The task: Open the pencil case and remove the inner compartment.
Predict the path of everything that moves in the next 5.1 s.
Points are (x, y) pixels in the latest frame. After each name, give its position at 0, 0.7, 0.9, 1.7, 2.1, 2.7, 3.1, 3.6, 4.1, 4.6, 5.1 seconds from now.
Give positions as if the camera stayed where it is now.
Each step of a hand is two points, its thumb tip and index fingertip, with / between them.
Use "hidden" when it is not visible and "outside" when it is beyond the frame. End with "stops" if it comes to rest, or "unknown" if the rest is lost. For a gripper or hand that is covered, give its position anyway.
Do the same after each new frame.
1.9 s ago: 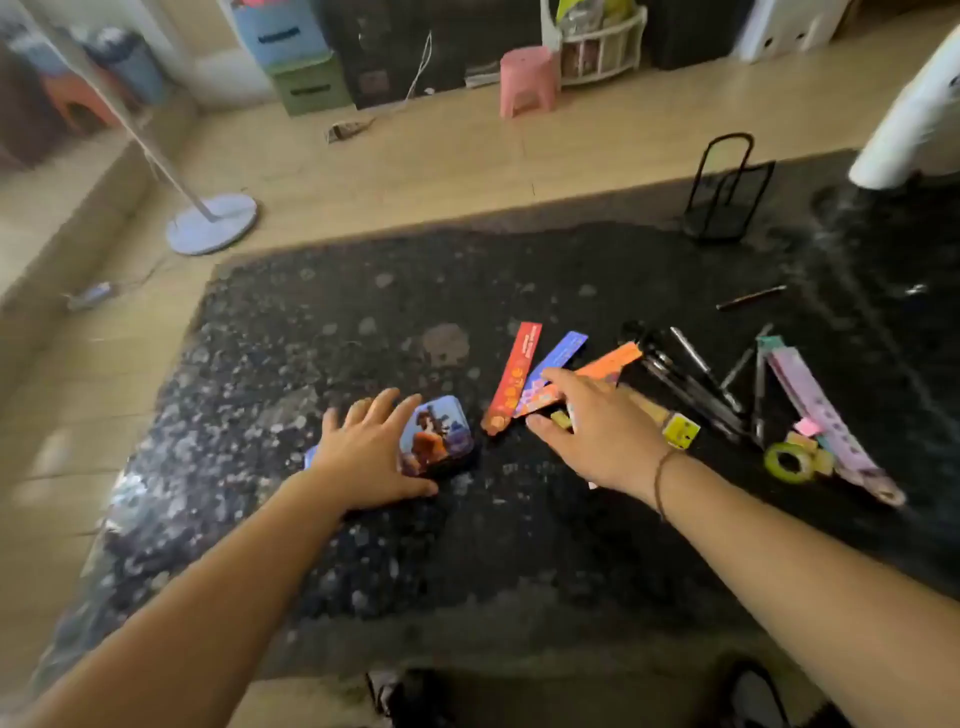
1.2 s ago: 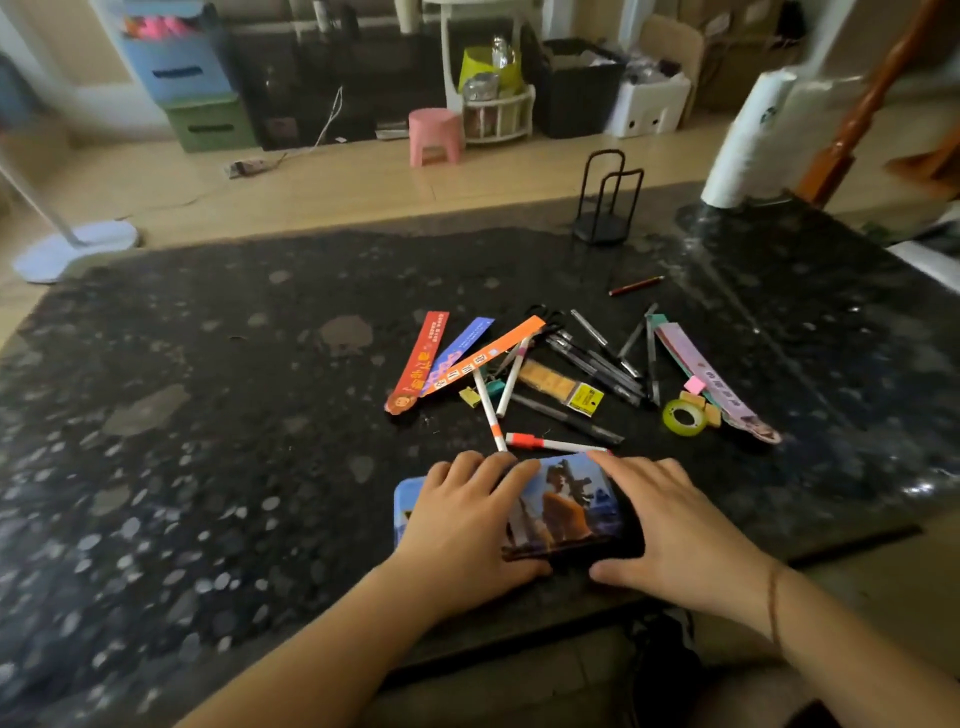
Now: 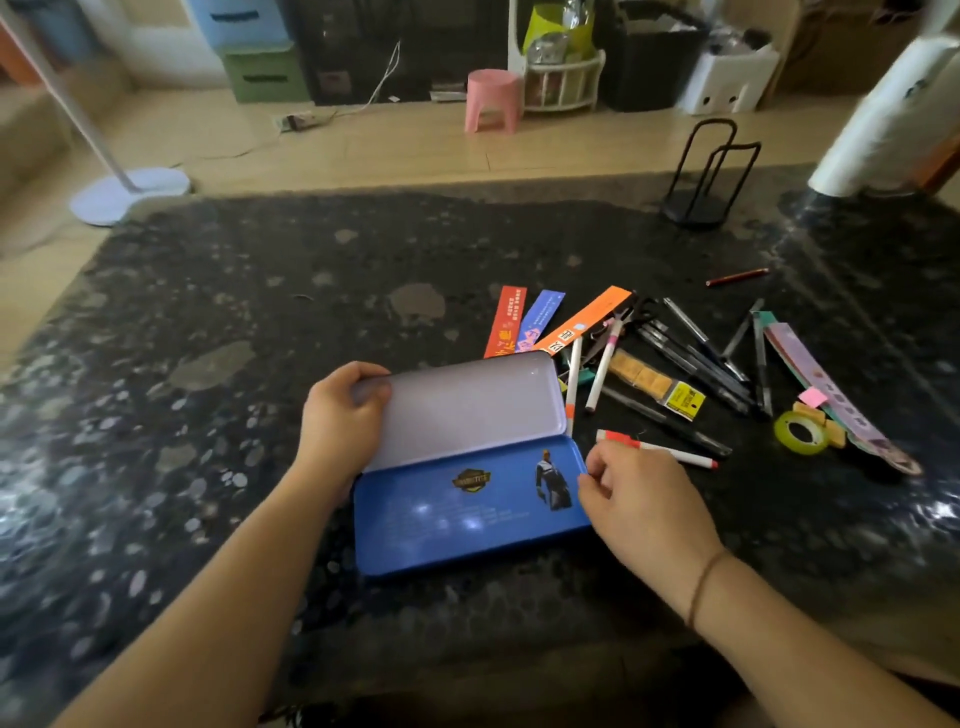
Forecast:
blue tin pencil case: (466, 458) (436, 463) (436, 461) (437, 456) (419, 444) (428, 435) (408, 427) (519, 396) (567, 379) stops
blue inner tray: (471, 504) (444, 507) (441, 504) (441, 496) (428, 489) (441, 491) (393, 484) (492, 455) (553, 427) (410, 446) (538, 536)
red ruler: (506, 326) (506, 326) (506, 326) (506, 326) (506, 326) (506, 326) (504, 342) (642, 370) (686, 355) stops
blue ruler: (538, 320) (538, 320) (538, 320) (538, 320) (538, 320) (538, 320) (541, 308) (680, 330) (734, 336) stops
orange ruler: (579, 324) (579, 324) (579, 324) (579, 324) (579, 324) (579, 324) (600, 320) (749, 341) (788, 334) stops
white marker with orange band: (573, 386) (573, 386) (573, 386) (573, 386) (573, 386) (573, 386) (544, 415) (684, 450) (710, 433) (750, 406) (750, 406)
left hand: (384, 382)/(394, 377) (364, 379)/(377, 371) (365, 376)/(374, 366) (363, 372)/(372, 363) (352, 363)/(362, 357) (458, 460)/(453, 430) (384, 439)/(406, 431) (496, 413)/(510, 406) (549, 394)/(562, 381) (401, 391)/(427, 389) (548, 491)/(553, 466)
right hand: (577, 464)/(586, 479) (552, 477)/(556, 476) (548, 477)/(559, 466) (545, 463)/(558, 478) (532, 458)/(544, 477) (548, 387)/(558, 409) (488, 369)/(475, 341) (630, 393)/(615, 351) (655, 403)/(647, 383) (706, 452)/(695, 405) (686, 412)/(680, 394)

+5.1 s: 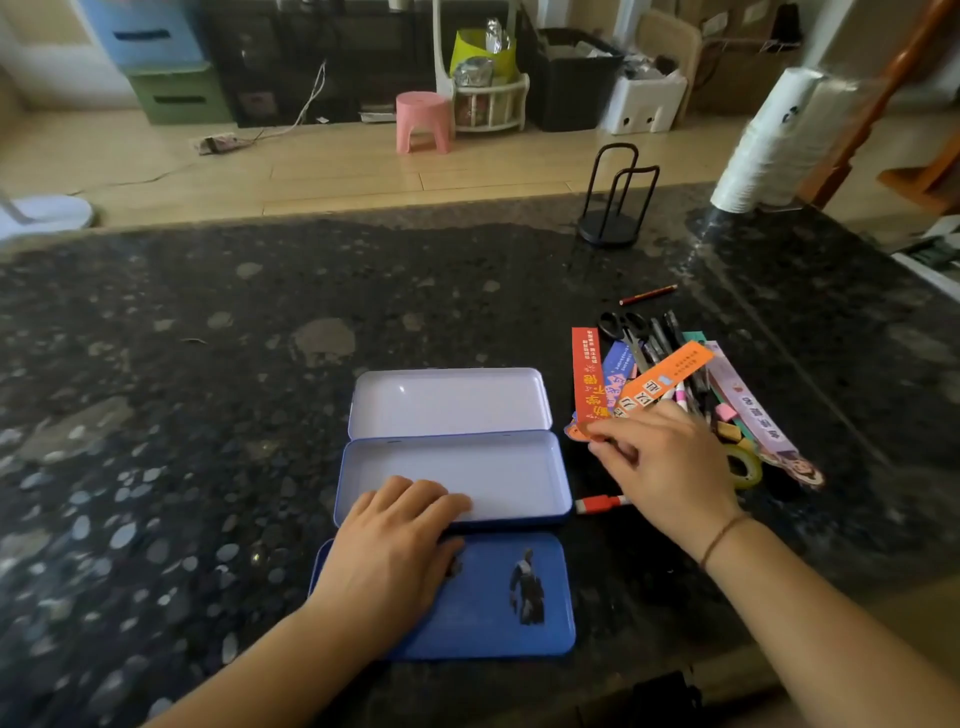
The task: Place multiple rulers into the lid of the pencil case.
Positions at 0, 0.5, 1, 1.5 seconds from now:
blue inner tray: (446, 594) (463, 567) stops
red ruler: (590, 384) (556, 442) (419, 474) (410, 477)
blue ruler: (617, 375) (617, 375) (599, 381) (503, 408)
left hand: (456, 543)/(462, 513) (519, 495)/(507, 376) (416, 446)/(454, 446) (376, 413)/(459, 446)
right hand: (596, 442)/(590, 423) (625, 408)/(611, 379) (566, 426)/(556, 414) (606, 385)/(598, 366)

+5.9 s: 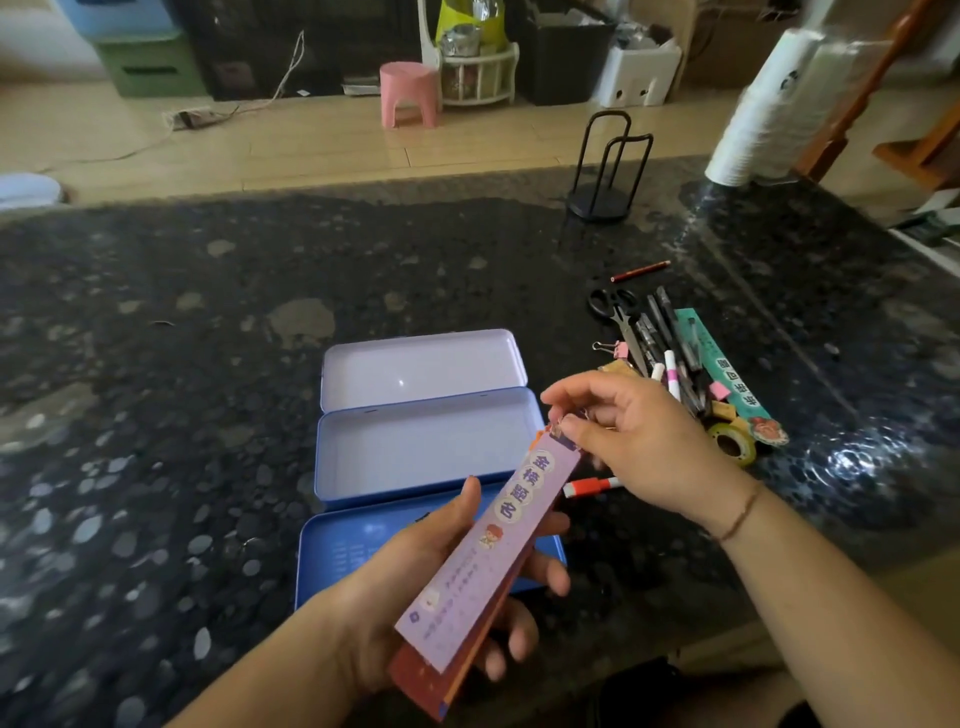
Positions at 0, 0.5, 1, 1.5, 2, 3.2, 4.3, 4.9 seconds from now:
red ruler: (450, 668) (459, 640) (467, 613) (465, 598) hidden hidden (392, 431) hidden
orange ruler: (537, 443) (548, 458) (504, 431) (491, 421) (566, 386) hidden hidden hidden
lilac ruler: (494, 545) (546, 518) (509, 476) (494, 469) (497, 569) hidden hidden (430, 446)
teal ruler: (727, 375) (727, 375) (726, 373) (829, 275) (547, 469) (422, 556) (425, 435) (427, 423)
left hand: (493, 478)/(555, 533) (518, 517)/(566, 517) (494, 519)/(528, 480) (473, 493)/(509, 468) (509, 542)/(559, 506) (325, 608)/(326, 592) (388, 471)/(370, 402) (367, 447)/(365, 399)
right hand: (559, 418)/(541, 399) (586, 400)/(568, 400) (735, 414)/(772, 416) (912, 299)/(895, 312) (599, 373)/(593, 348) (525, 570)/(494, 527) (497, 403)/(491, 384) (475, 449)/(488, 409)

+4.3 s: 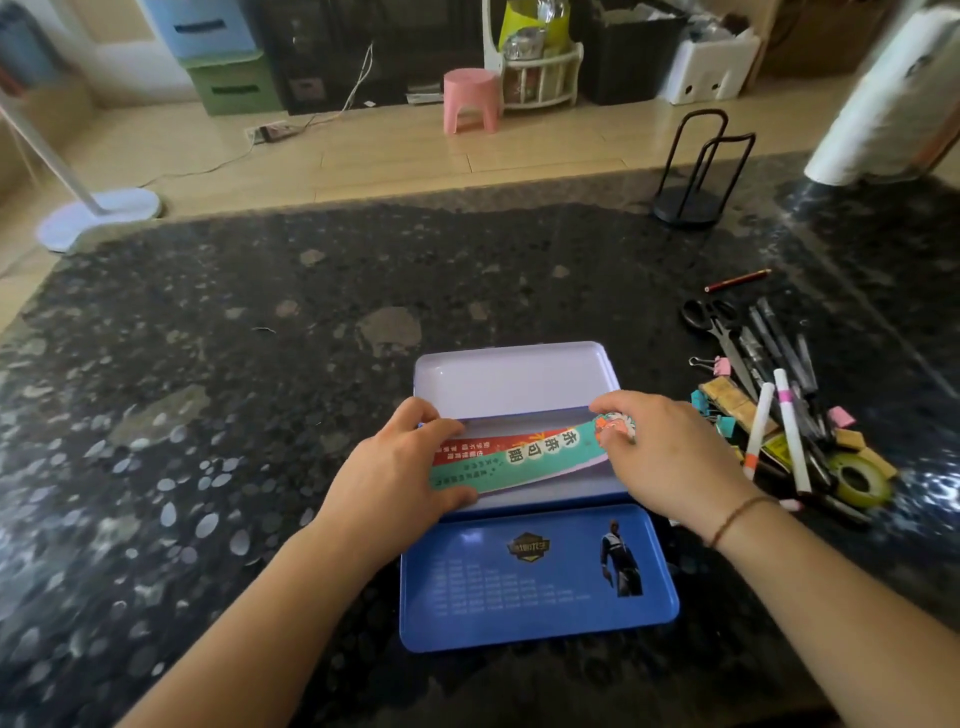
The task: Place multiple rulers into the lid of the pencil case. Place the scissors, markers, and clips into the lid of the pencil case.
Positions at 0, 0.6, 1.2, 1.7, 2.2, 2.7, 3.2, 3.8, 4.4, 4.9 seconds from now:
teal ruler: (533, 455) (535, 441) (544, 438) stops
black-handled scissors: (718, 330) (718, 330) (718, 330) (721, 328) (709, 287) (496, 464) (500, 466) (506, 474) stops
white marker with pink band: (792, 429) (792, 429) (792, 429) (792, 429) (792, 429) (792, 429) (792, 429) (778, 429) (764, 440) (479, 435)
white marker with orange band: (758, 431) (758, 431) (758, 431) (758, 431) (758, 431) (758, 431) (758, 431) (762, 448) (761, 448) (485, 443)
left hand: (486, 487)/(465, 415) (462, 461)/(460, 412) (470, 464)/(462, 411) (518, 530)/(477, 388) (483, 493)/(451, 382) (472, 455)/(460, 399) (514, 532)/(492, 420) (509, 522)/(485, 393) (507, 490)/(488, 422) (473, 484)/(447, 404)
right hand: (598, 422)/(588, 401) (574, 469)/(585, 427) (616, 446)/(598, 430) (731, 353)/(754, 371) (753, 314)/(738, 326) (548, 413)/(546, 425) (545, 462)/(542, 423) (781, 444)/(740, 425) (757, 452)/(751, 447) (502, 441)/(497, 436)

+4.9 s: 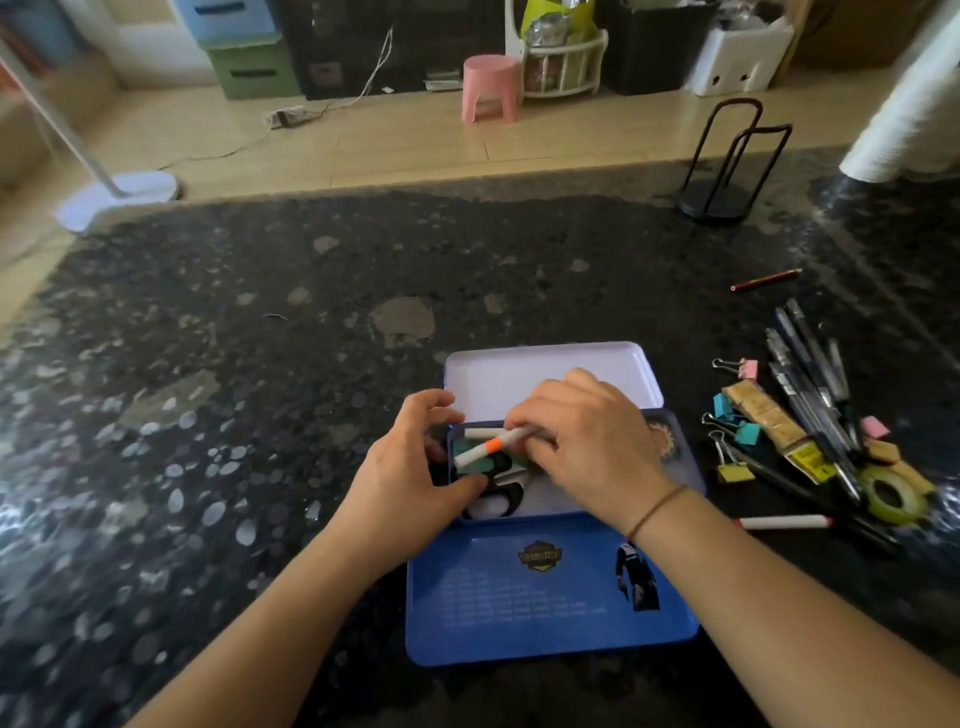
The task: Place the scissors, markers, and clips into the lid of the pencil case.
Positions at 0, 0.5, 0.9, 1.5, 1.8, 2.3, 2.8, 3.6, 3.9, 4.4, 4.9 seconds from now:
white marker with pink band: (492, 432) (539, 430) stops
white marker with orange band: (499, 443) (626, 400) (559, 443) (551, 437) (549, 438) (565, 438) stops
white marker with red cap: (777, 522) (777, 522) (777, 522) (777, 522) (777, 522) (775, 522) (585, 441) (565, 446) stops
yellow binder clip: (734, 470) (734, 470) (734, 470) (734, 470) (734, 470) (734, 470) (734, 470) (734, 470) (734, 470) (734, 470) (710, 419)
left hand: (484, 482)/(460, 399) (517, 489)/(511, 440) (507, 473)/(484, 406) (502, 486)/(501, 446) (495, 488)/(503, 445) (496, 478)/(499, 434) (499, 490)/(498, 440) (508, 496)/(501, 433) (528, 527)/(504, 403) (533, 532)/(500, 398) (554, 527)/(544, 428)
right hand: (516, 439)/(510, 435) (633, 413)/(628, 399) (589, 440)/(570, 423) (570, 435)/(587, 415) (577, 425)/(590, 400) (772, 548)/(777, 518) (599, 457)/(602, 441) (566, 445)/(573, 436) (803, 416)/(799, 418) (760, 495)/(743, 438) (720, 400)/(677, 396)

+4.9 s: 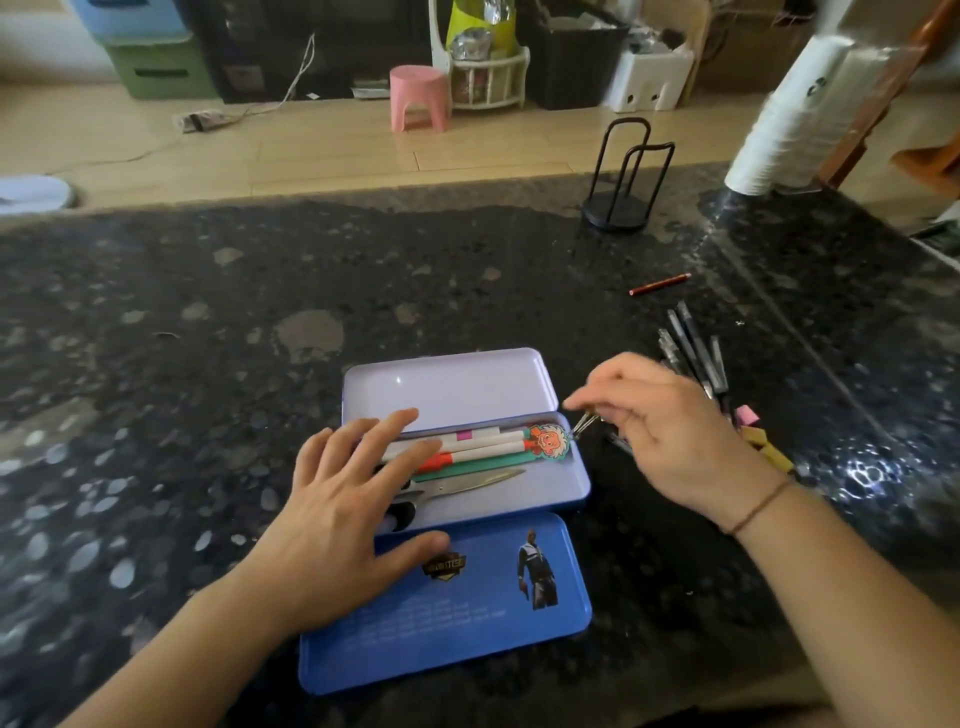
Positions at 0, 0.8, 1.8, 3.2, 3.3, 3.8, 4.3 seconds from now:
yellow binder clip: (591, 417) (539, 428) stops
teal binder clip: (637, 429) (637, 429) (636, 432) (564, 481) (564, 481) (564, 481) hidden
flat tan and yellow box: (654, 418) (654, 418) (654, 418) (650, 402) (649, 401) (651, 392) (471, 489)
left hand: (448, 534)/(443, 436) (434, 532)/(423, 423) (435, 533)/(424, 426) (435, 534)/(426, 424) (434, 533)/(423, 425) stops
right hand: (602, 399)/(567, 398) (622, 390)/(606, 387) (650, 444)/(619, 430) (585, 427)/(580, 416) (639, 402)/(647, 389) (652, 401)/(666, 399) (504, 478)/(499, 475)

